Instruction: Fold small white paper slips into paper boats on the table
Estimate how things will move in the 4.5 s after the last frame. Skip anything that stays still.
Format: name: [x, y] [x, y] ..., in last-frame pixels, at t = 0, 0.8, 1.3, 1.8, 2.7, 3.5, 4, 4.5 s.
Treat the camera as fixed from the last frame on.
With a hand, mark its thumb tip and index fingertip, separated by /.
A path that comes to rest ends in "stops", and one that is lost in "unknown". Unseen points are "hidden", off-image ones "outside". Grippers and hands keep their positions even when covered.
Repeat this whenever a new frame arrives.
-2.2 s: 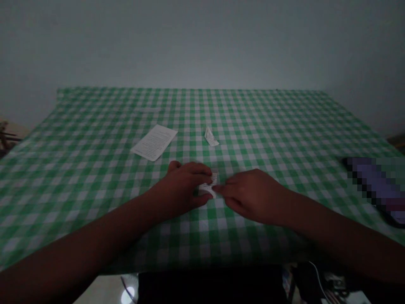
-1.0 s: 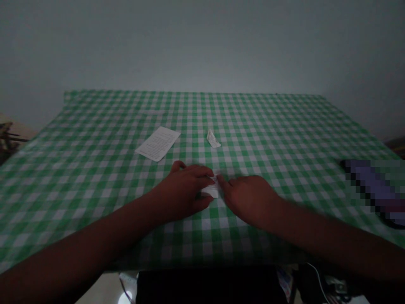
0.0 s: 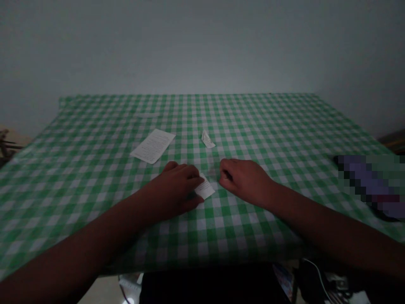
folded white printed paper slip: [203, 187] [203, 194] [205, 193] [205, 193] [202, 178] stops
left hand: [200, 199]/[205, 185] [195, 203]/[206, 188] [199, 199]/[206, 187] [196, 200]/[204, 189] [196, 174]/[196, 177] [194, 188]/[204, 181] [193, 190]/[203, 183] [199, 187]/[203, 183]
right hand: [222, 175]/[225, 178] [221, 175]/[220, 177] [220, 179]/[216, 180] [219, 184]/[215, 185] [212, 207]/[206, 200] [215, 198]/[214, 189] [212, 195]/[212, 190] [213, 187]/[213, 186]

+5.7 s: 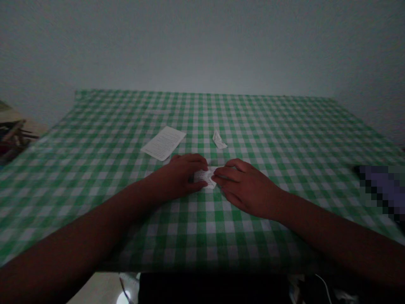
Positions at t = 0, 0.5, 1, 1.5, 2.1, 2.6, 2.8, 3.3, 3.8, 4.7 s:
right hand: [222, 190]/[211, 180] [222, 198]/[214, 178] [218, 201]/[213, 176] [215, 201]/[212, 175] [218, 202]/[211, 178] [218, 202]/[210, 179] [217, 201]/[211, 178] [217, 201]/[210, 178] [219, 199]/[212, 177] [220, 198]/[210, 179]

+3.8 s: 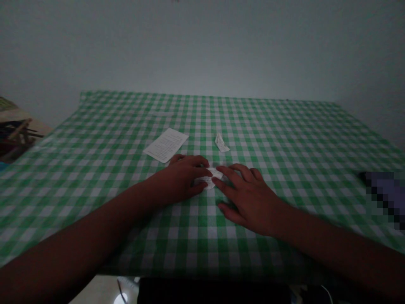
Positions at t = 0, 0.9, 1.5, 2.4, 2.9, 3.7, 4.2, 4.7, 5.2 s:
left hand: [205, 185]/[212, 178] [205, 185]/[212, 180] [206, 185]/[211, 176] [211, 187]/[212, 178] [207, 186]/[211, 177] [207, 187]/[213, 178] [211, 185]/[212, 180] [214, 187]/[212, 179] [211, 188]/[211, 179]
right hand: [221, 203]/[214, 180] [222, 201]/[212, 182] [222, 201]/[213, 180] [223, 199]/[213, 180] [223, 200]/[212, 180] [223, 201]/[213, 180] [226, 194]/[215, 183] [226, 197]/[214, 189] [237, 180]/[230, 174]

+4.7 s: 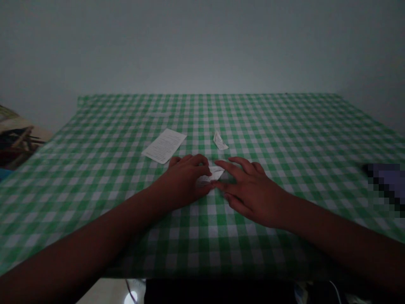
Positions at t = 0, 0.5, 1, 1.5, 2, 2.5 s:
left hand: [214, 186]/[212, 178] [211, 187]/[211, 179] [212, 186]/[214, 186] stops
right hand: [227, 196]/[214, 188] [237, 178]/[230, 172] [222, 189]/[225, 188] stops

